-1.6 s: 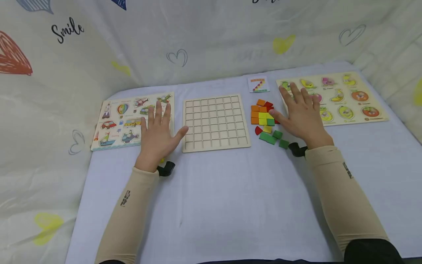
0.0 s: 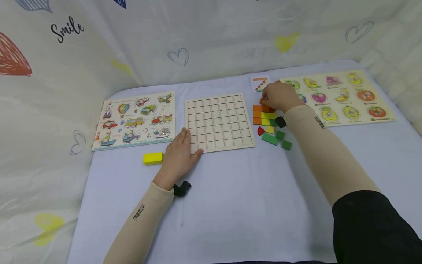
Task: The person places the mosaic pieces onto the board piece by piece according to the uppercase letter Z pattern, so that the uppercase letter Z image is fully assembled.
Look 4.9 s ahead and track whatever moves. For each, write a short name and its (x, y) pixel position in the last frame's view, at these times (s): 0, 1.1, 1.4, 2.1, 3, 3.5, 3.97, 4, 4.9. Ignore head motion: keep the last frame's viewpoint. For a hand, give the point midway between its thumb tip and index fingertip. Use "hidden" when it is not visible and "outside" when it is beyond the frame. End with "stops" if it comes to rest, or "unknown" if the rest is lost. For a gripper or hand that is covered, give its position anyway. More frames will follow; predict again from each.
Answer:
orange square tile: (262, 102) (228, 98) (209, 102) (198, 104) stops
orange square tile: (257, 108) (257, 108) (257, 108) (257, 108) (257, 108) (257, 108) (260, 107) (259, 107) (222, 102)
right hand: (269, 102) (234, 99) (215, 101) (203, 103) (250, 103) (264, 109) (264, 109) (264, 109) (228, 102)

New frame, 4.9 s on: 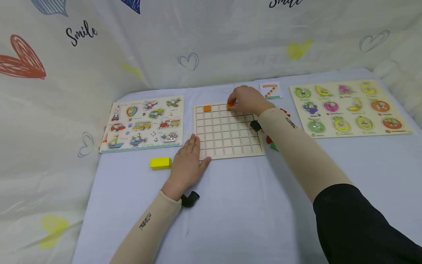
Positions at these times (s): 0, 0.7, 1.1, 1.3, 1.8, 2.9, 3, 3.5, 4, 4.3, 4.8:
orange square tile: (229, 106) (214, 108) stops
orange square tile: (276, 117) (276, 117) (276, 117) (276, 117) hidden (278, 116) (277, 116) (275, 116) (273, 114) (263, 111) (236, 107)
right hand: (235, 107) (219, 107) (220, 107) (226, 107) (259, 109) (284, 118) (283, 118) (282, 117) (280, 117) (270, 113) (242, 107)

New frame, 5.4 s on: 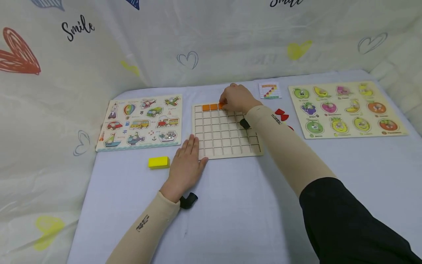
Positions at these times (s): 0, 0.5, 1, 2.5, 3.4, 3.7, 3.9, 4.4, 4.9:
orange square tile: (265, 121) (265, 121) (265, 121) (251, 110) (230, 105) stops
right hand: (227, 106) (239, 105) (263, 118) (257, 111) (236, 105) (235, 105) (238, 106) (260, 118) (273, 131)

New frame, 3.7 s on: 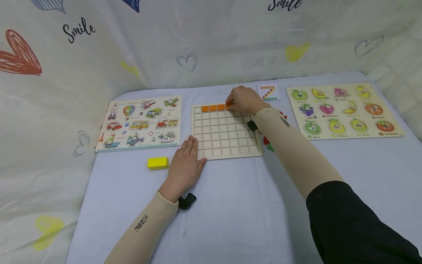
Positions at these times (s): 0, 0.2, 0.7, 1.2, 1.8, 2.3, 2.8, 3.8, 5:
orange square tile: (264, 130) (264, 130) (264, 130) (265, 130) (262, 117) (244, 107) (236, 107) stops
right hand: (233, 106) (236, 107) (257, 119) (271, 132) (268, 119) (249, 108) (242, 107) (273, 116) (284, 122)

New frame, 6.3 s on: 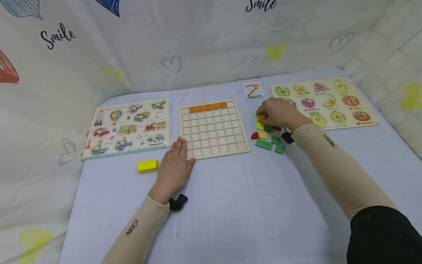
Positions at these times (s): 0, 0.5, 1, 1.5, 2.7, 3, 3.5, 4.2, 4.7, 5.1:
yellow square tile: (260, 117) (239, 111) (224, 111) stops
red quarter-circle tile: hidden hidden hidden hidden (260, 110) (256, 110) (254, 111) (245, 109) (220, 110) (215, 112)
right hand: (265, 118) (245, 112) (229, 111) (230, 110) (264, 110) (262, 110) (259, 112) (250, 110) (226, 111) (222, 112)

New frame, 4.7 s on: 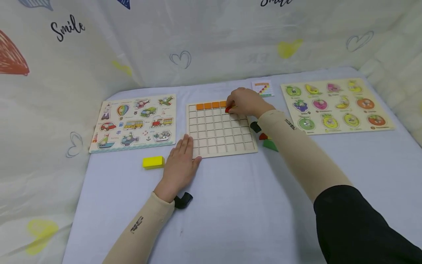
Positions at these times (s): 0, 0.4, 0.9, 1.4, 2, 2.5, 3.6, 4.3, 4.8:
yellow square tile: (269, 127) (269, 127) (269, 127) (269, 127) (269, 125) (255, 119) (226, 116) stops
right hand: (235, 111) (230, 112) (240, 111) (265, 123) (274, 128) (261, 121) (231, 118) (254, 114) (280, 115)

